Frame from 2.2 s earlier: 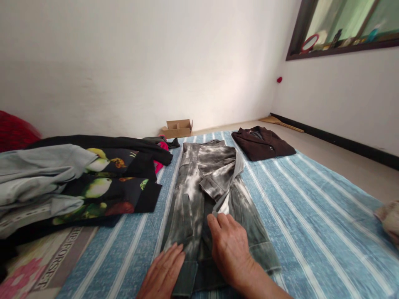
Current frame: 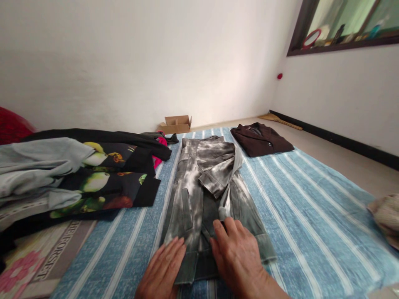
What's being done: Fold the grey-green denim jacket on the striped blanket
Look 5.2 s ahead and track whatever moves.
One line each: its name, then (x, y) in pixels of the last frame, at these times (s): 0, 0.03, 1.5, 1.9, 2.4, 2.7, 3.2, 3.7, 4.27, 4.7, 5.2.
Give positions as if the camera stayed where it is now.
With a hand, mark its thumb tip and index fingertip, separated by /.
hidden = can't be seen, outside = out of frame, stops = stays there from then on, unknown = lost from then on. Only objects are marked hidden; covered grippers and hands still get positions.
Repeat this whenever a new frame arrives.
grey-green denim jacket: (211, 193) (211, 193) (228, 194) (225, 194) (226, 188) (226, 188) (226, 188) (226, 188) (227, 182) (224, 181) (222, 184)
left hand: (170, 277)/(186, 250) (170, 277)/(187, 250) outside/(183, 269) outside/(183, 272) (203, 201)/(200, 186) (196, 184)/(193, 174) (196, 165)/(190, 162) stops
right hand: (217, 237)/(213, 227) (216, 238)/(213, 230) (186, 290)/(179, 281) (186, 291)/(181, 283) (182, 284)/(183, 268) unknown

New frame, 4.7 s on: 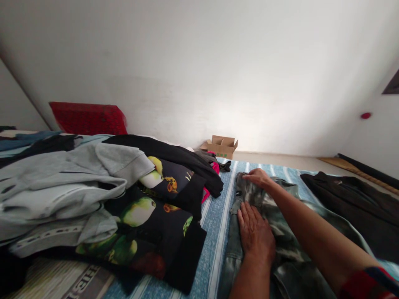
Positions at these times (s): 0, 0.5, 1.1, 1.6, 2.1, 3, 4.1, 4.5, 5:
grey-green denim jacket: (284, 248) (281, 252) (283, 254) (283, 256) (284, 263) (284, 263) (280, 275) (287, 281) (275, 268)
right hand: (244, 177)/(250, 183) (240, 174)/(243, 175) (242, 174)/(241, 174) (237, 187)/(235, 183) (236, 187)/(237, 181) outside outside outside outside

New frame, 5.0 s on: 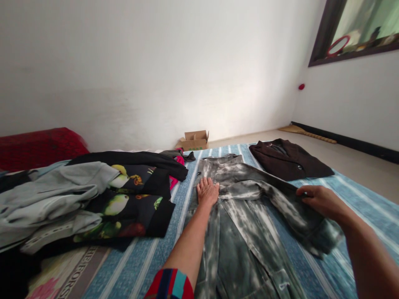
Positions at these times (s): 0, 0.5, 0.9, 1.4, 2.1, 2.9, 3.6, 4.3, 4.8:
right hand: (307, 199)/(297, 196) (237, 201)/(237, 206) (229, 198)/(229, 202) (230, 201)/(229, 205) (231, 205)/(229, 208) (240, 167)/(244, 167) (234, 168)/(236, 167) (224, 167)/(227, 169) (223, 171)/(224, 171)

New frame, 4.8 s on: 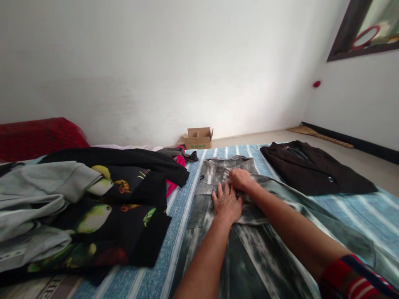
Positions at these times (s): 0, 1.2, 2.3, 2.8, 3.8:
grey-green denim jacket: (237, 226) (236, 232) (240, 227) (241, 226) (245, 230)
right hand: (232, 177)/(232, 176) (248, 220)/(246, 222) (363, 221)/(379, 245) (350, 229)/(358, 238) (356, 228)/(364, 239)

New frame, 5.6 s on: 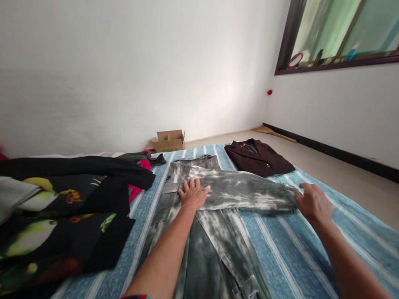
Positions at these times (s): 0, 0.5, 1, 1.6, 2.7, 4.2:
right hand: (291, 189)/(293, 189) (250, 213)/(242, 215) (231, 226)/(229, 209) (229, 227)/(226, 211) (229, 226)/(226, 210) unknown

